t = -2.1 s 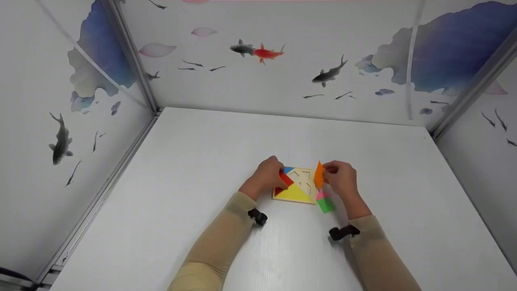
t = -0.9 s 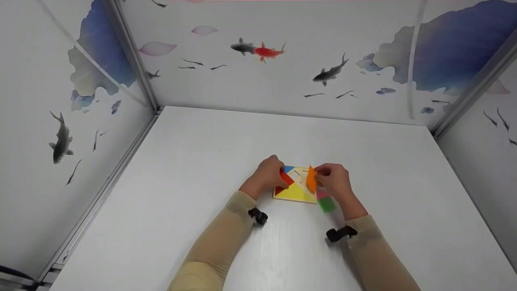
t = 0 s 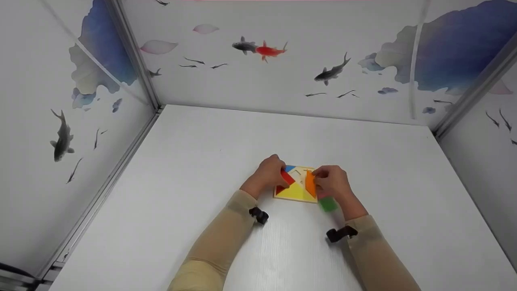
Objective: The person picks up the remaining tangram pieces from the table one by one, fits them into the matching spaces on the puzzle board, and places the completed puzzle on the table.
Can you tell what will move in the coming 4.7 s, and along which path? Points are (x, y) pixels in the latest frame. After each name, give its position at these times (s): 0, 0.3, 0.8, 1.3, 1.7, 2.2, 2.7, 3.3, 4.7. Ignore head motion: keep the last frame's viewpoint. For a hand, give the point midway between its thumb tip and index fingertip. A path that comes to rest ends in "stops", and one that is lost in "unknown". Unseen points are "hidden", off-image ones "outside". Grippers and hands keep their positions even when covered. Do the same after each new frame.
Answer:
right hand: (316, 177) (317, 178) (316, 179) (316, 180) (316, 181) (316, 181) (316, 181) (315, 184) (325, 187)

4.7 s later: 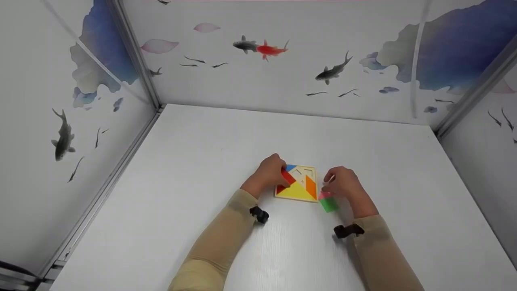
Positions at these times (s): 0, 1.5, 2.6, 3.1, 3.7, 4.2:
right hand: (325, 186) (332, 201) (331, 201) (331, 202) (333, 200) (330, 197)

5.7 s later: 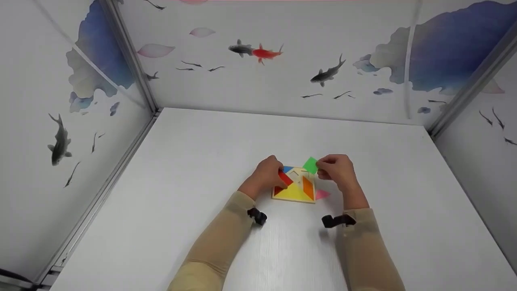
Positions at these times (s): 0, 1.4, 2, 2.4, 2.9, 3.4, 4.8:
green square tangram piece: (311, 166) (301, 168) (297, 171) (294, 172) stops
right hand: (320, 164) (311, 166) (306, 169) stops

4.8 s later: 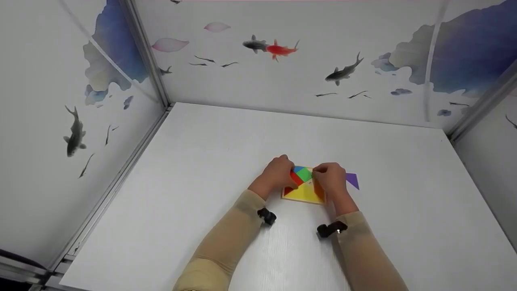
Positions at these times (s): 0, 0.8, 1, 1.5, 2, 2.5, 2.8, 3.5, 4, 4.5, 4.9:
right hand: (317, 172) (317, 171) (318, 171) (320, 169) (328, 172) (328, 185) (331, 193) (331, 194) (331, 196) (333, 196) (332, 192)

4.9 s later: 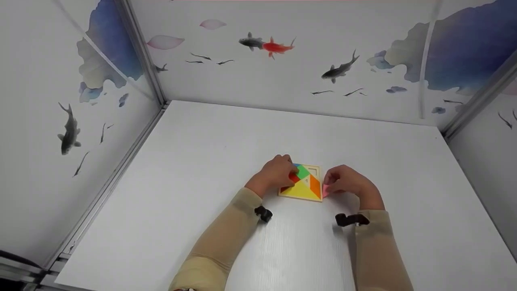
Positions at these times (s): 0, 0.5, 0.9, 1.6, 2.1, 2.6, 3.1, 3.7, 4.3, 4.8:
small pink triangle tangram piece: (326, 191) (323, 189) (321, 185) (314, 181) (310, 179) (308, 180) stops
right hand: (328, 189) (325, 183) (324, 180) (317, 174) (313, 173) (311, 175) stops

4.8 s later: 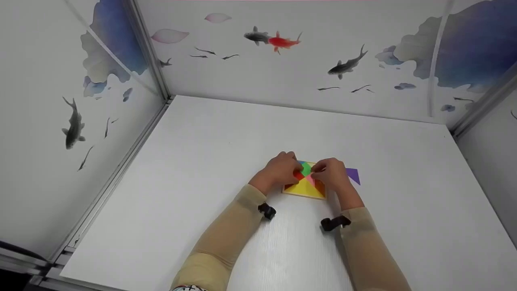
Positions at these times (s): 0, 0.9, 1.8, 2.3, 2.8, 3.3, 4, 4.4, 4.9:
right hand: (315, 173) (316, 171) (328, 164) (337, 161) (344, 162) (350, 164) (351, 169) stops

